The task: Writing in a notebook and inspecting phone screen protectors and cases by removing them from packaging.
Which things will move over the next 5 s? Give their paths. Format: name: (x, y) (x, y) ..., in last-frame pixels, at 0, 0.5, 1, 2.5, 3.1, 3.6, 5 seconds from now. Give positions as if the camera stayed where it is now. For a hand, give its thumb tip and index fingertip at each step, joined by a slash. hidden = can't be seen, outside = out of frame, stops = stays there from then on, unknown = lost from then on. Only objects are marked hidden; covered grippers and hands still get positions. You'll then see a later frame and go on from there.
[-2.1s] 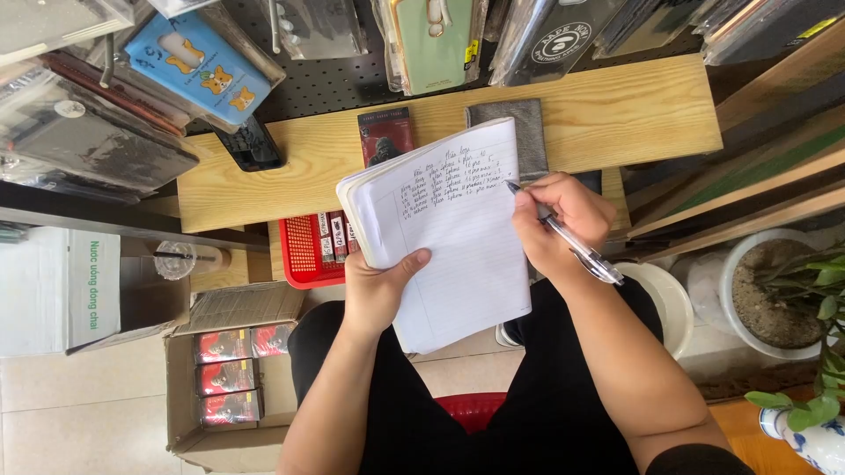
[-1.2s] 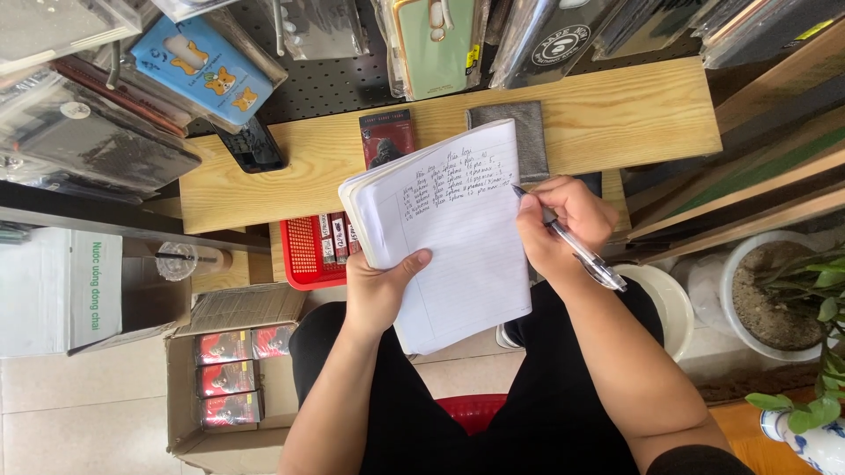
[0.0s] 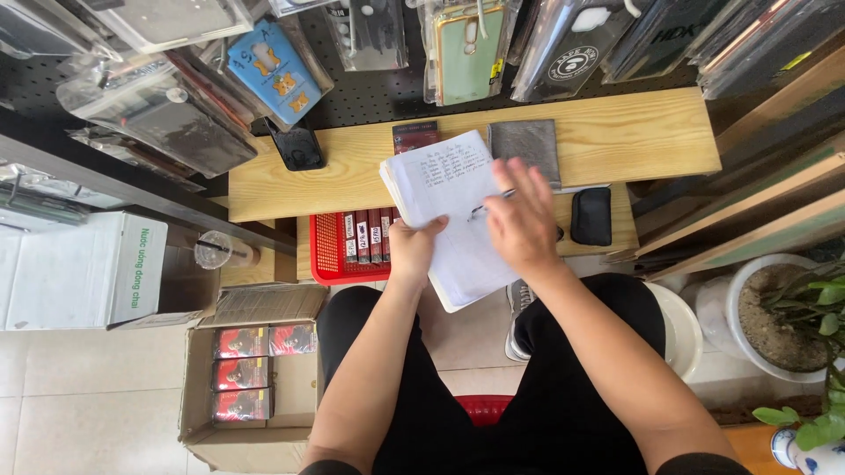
white lined notebook: (452, 218) (579, 200) (639, 158) (632, 158) stops
black and clear pen: (491, 205) (671, 255) (688, 184) hidden hidden hidden (630, 170)
red and black screen protector pack: (416, 137) (416, 137) (421, 163) (241, 270) (266, 388) (274, 376) (287, 364)
left hand: (450, 215)/(441, 211) (506, 212)/(510, 214) (438, 195)/(447, 209) (260, 324)/(264, 313) (282, 395)/(283, 401) (297, 382)/(306, 397) (465, 393)/(451, 396)
right hand: (492, 201)/(486, 204) (627, 241)/(668, 226) (676, 183)/(706, 173) (429, 272)/(427, 262) (468, 305)/(465, 299) (474, 300)/(472, 297) (408, 438)/(388, 400)

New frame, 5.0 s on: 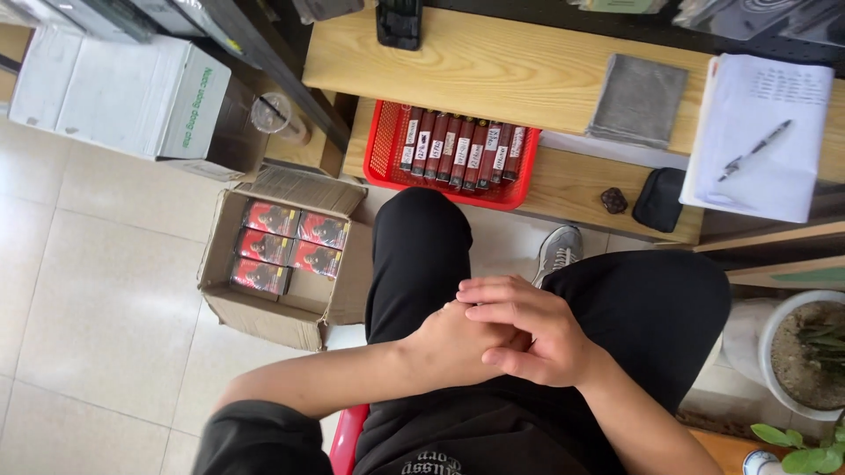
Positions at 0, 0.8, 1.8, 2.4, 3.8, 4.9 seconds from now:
red screen protector pack with white label: (411, 140) (411, 140) (378, 180) (517, 84) (536, 86) (558, 138)
folded grey cloth: (638, 100) (638, 100) (638, 100) (622, 118) (533, 157) (611, 146)
left hand: (519, 335)/(501, 333) (435, 200)/(445, 202) (370, 189)/(372, 192) (531, 150)/(510, 62) (519, 79)/(565, 96) (549, 101)/(573, 120)
right hand: (480, 355)/(464, 315) (511, 236)/(486, 241) (495, 264)/(493, 255) (586, 169)/(614, 106) (530, 192)/(541, 137) (695, 70)/(676, 81)

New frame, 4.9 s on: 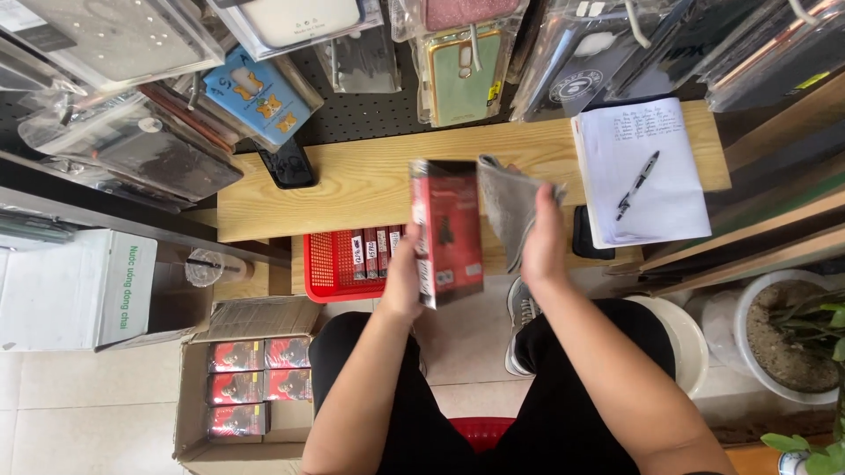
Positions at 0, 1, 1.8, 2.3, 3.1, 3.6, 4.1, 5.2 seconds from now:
red screen protector pack with white label: (448, 231) (491, 269) (438, 219) (481, 273) (421, 233) (468, 266) (416, 233) (407, 230)
folded grey cloth: (512, 208) (509, 189) (455, 244) (486, 200) (453, 272) (528, 205) (451, 270) (456, 262)
left hand: (417, 215)/(455, 214) (487, 255)/(494, 223) (415, 223)/(445, 203) (486, 243)/(479, 206) (393, 207)/(428, 221) (448, 236)/(453, 208) (392, 216)/(406, 205) (375, 217)/(373, 197)
right hand: (527, 166)/(530, 161) (538, 178)/(504, 164) (429, 295)/(422, 242) (490, 219)/(485, 170) (471, 328)/(437, 283) (558, 179)/(538, 186) (462, 310)/(438, 269) (465, 286)/(440, 254)

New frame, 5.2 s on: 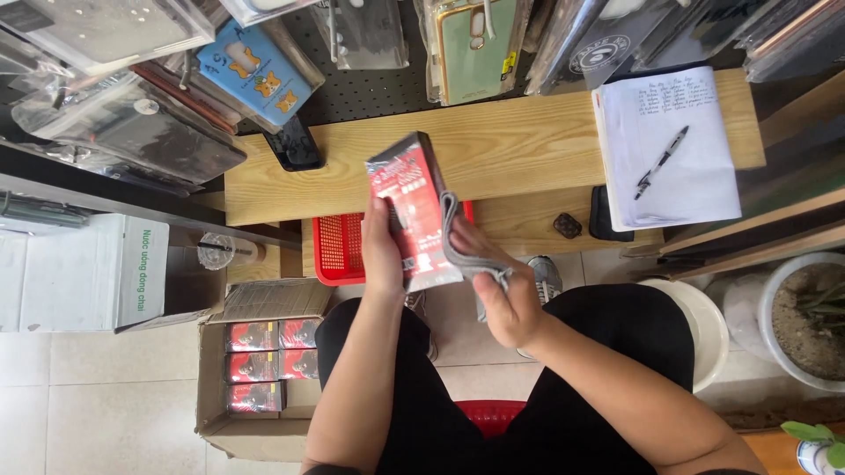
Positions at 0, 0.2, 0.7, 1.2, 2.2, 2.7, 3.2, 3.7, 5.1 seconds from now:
red screen protector pack with white label: (415, 214) (452, 230) (471, 239) (421, 216) (483, 268) (436, 233) (421, 212) (477, 284) (479, 285)
folded grey cloth: (465, 251) (497, 218) (536, 199) (456, 267) (502, 194) (510, 213) (431, 270) (485, 198) (480, 201)
left hand: (381, 201)/(380, 179) (419, 208)/(418, 177) (446, 213)/(438, 177) (390, 202)/(407, 194) (505, 244)/(456, 200) (391, 197)/(424, 187) (379, 186)/(432, 186) (474, 219)/(498, 228) (459, 209)/(491, 223)
right hand: (475, 274)/(448, 241) (509, 247)/(479, 206) (565, 170)/(541, 165) (469, 308)/(444, 264) (519, 214)/(497, 180) (542, 206)/(500, 160) (402, 348)/(387, 291) (489, 215)/(485, 168) (484, 220)/(479, 167)

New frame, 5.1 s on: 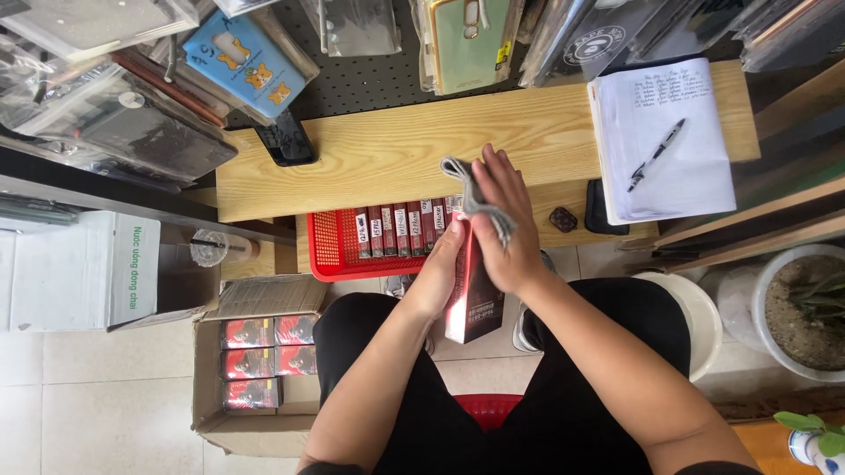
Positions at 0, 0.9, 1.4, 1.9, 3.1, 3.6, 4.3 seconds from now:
red screen protector pack with white label: (474, 281) (420, 210) (474, 278) (386, 213) (421, 227) (436, 193) (480, 265)
folded grey cloth: (474, 195) (425, 269) (482, 187) (433, 246) (502, 182) (445, 245) (496, 180)
left hand: (453, 204)/(485, 218) (387, 174)/(428, 168) (474, 217)/(489, 193) (350, 175)/(389, 170) (373, 183)/(417, 177) (382, 180)/(423, 172) (489, 241)/(474, 200)
right hand: (478, 215)/(473, 161) (403, 326)/(395, 270) (490, 203)/(474, 154) (433, 315)/(417, 245) (505, 187)/(482, 178) (425, 288)/(416, 231) (510, 169)/(478, 157)

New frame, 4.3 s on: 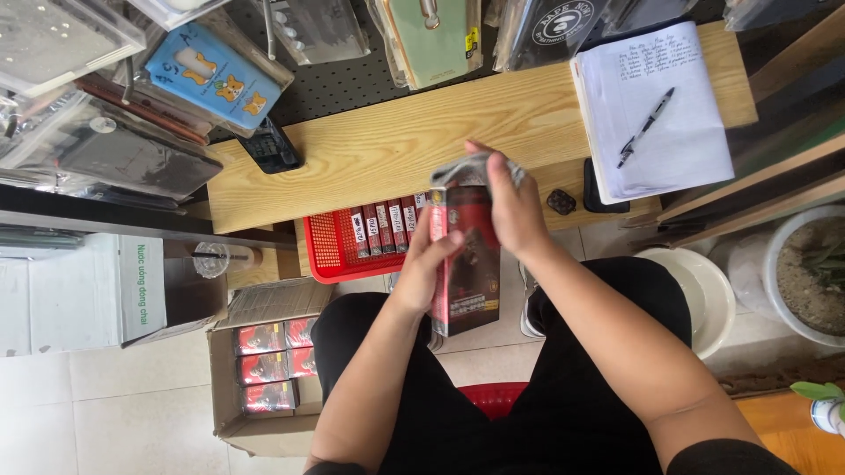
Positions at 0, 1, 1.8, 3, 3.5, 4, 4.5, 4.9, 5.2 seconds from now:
red screen protector pack with white label: (466, 257) (425, 238) (373, 207) (400, 211) (431, 228) (374, 207) (453, 240) (385, 201) (420, 206)
folded grey cloth: (473, 170) (433, 228) (422, 262) (437, 241) (494, 181) (427, 248) (487, 172) (486, 192) (503, 175)
left hand: (471, 233)/(457, 192) (402, 189)/(418, 182) (348, 188)/(367, 184) (384, 186)/(379, 179) (416, 192)/(408, 180) (352, 185)/(346, 184) (443, 209)/(430, 187) (356, 187)/(374, 180) (471, 224)/(435, 188)
right hand: (485, 158)/(454, 148) (460, 274)/(425, 220) (432, 289)/(404, 241) (436, 261)/(420, 217) (519, 169)/(512, 159) (424, 272)/(407, 223) (493, 191)/(476, 146) (514, 165)/(502, 163) (517, 179)/(498, 162)

